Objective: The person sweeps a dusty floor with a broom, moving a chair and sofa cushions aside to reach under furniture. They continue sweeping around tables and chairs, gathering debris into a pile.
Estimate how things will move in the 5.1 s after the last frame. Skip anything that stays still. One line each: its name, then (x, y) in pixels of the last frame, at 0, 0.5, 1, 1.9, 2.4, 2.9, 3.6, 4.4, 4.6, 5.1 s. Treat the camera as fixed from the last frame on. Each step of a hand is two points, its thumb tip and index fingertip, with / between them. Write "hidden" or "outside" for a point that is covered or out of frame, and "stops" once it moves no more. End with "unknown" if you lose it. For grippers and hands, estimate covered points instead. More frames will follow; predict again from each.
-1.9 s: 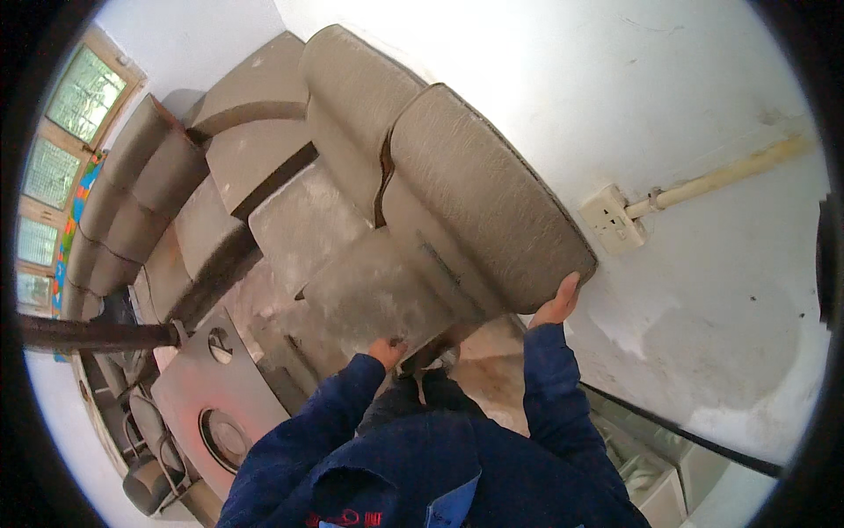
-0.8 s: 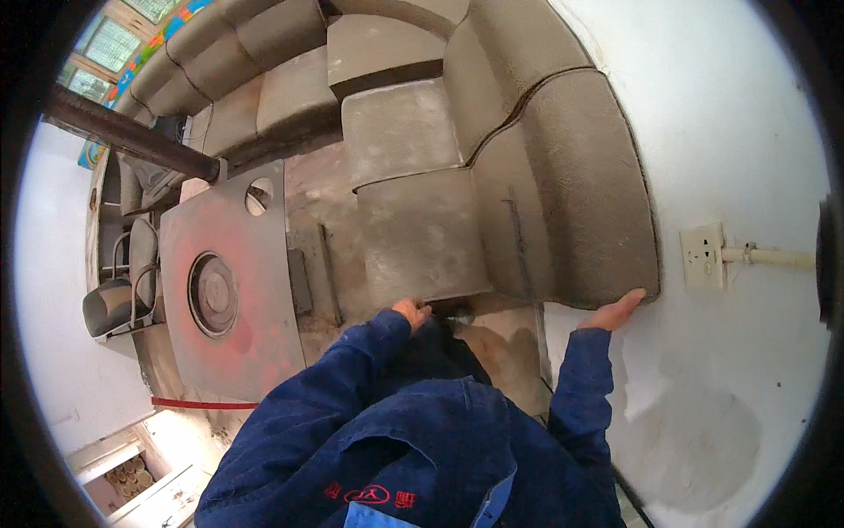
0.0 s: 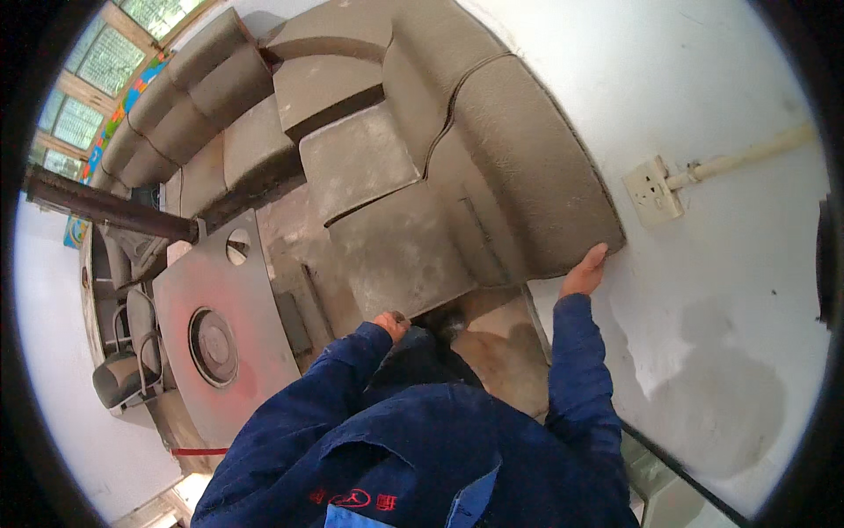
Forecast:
brown armless sofa section with orange side: (472, 211) (472, 207) (482, 211) (447, 360) stops
left hand: (408, 321)/(402, 321) (403, 320)/(396, 318) (393, 325)/(385, 320) (438, 299)/(434, 290) (404, 312)/(404, 301) (437, 338)/(442, 324) (465, 410)/(469, 402) (448, 468)/(454, 464) (446, 454)/(450, 451) (465, 442)/(473, 448)
right hand: (602, 245)/(597, 243) (595, 242)/(592, 235) (585, 244)/(584, 246) (484, 379)/(477, 381) (415, 412)/(407, 412) (389, 418)/(380, 413) (383, 453)/(373, 442) (395, 437)/(393, 427) (403, 446)/(401, 443) (402, 449)/(400, 449)

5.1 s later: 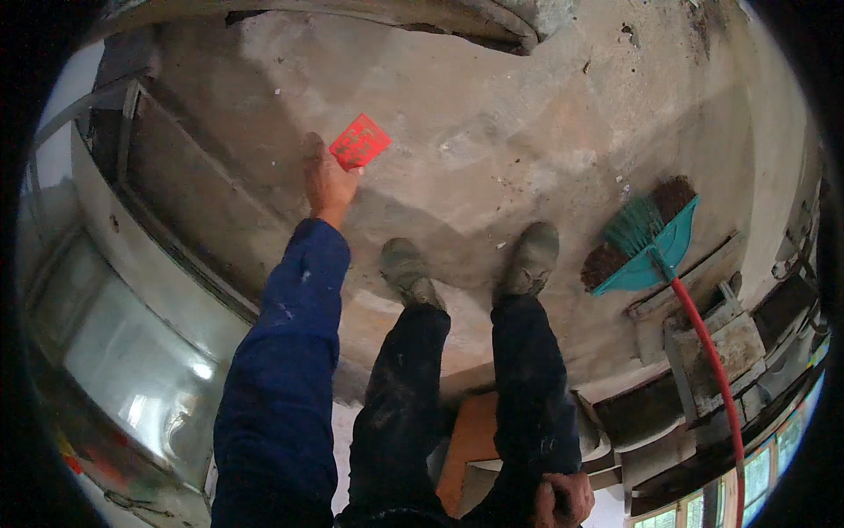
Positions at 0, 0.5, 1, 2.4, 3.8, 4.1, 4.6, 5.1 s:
small red paper card: (359, 141) (439, 176) (434, 366) (666, 154) stops
broom with red handle and teal head: (709, 350) (709, 350) (709, 350) (726, 322) (652, 282) hidden hidden hidden
left hand: (358, 165)/(331, 152) (441, 199)/(431, 211) (431, 382)/(426, 383) (393, 466)/(384, 452) (467, 501)/(454, 477) (465, 496)/(449, 467) (395, 480)/(393, 463) (400, 466)/(400, 450)
right hand: (539, 485)/(546, 478) (546, 472)/(549, 466) (547, 432)/(554, 422) (731, 400)/(750, 383) (713, 477)/(719, 453) unknown

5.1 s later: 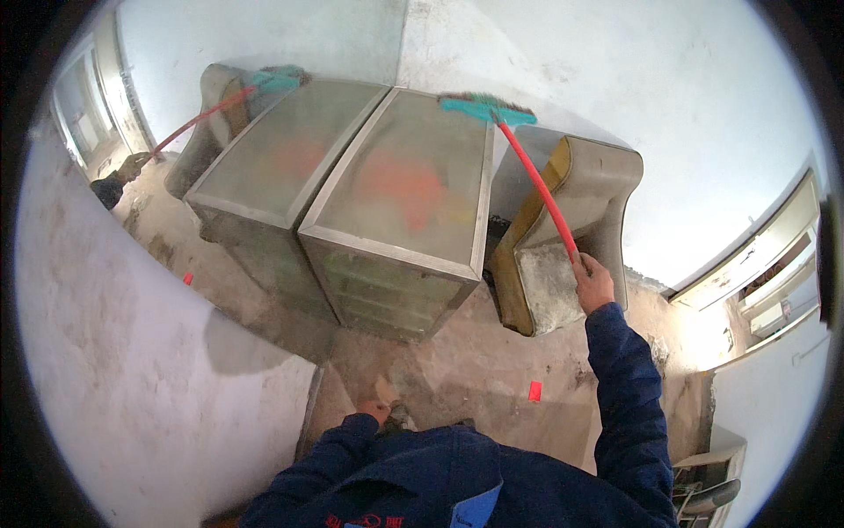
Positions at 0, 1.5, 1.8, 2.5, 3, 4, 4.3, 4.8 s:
broom with red handle and teal head: (549, 201) (387, 197) (379, 205) (340, 317) (387, 493) (437, 454) (561, 330) (627, 405)
left hand: (391, 409)/(384, 411) (340, 343)/(327, 314) (343, 330)/(343, 299) (197, 517)/(181, 493) unknown
right hand: (575, 257)/(579, 252) (370, 221)/(378, 197) (384, 226)/(379, 195) (340, 283)/(363, 277) (392, 481)/(389, 469) (404, 436)/(410, 429) (549, 352)/(543, 356) (622, 385)/(612, 397)

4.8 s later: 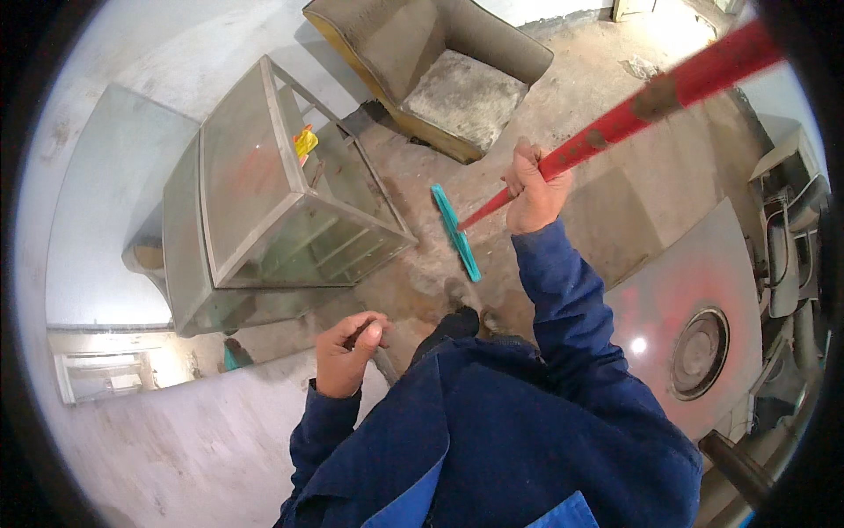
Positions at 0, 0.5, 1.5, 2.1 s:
broom with red handle and teal head: (554, 164) (440, 172) (501, 182) (517, 175)
left hand: (377, 328)/(381, 319) (377, 286)/(384, 289) (418, 243)/(417, 247) (295, 168)/(269, 178)
right hand: (516, 147)/(522, 170) (402, 155)/(399, 166) (471, 171)/(468, 175) (524, 170)/(524, 177)

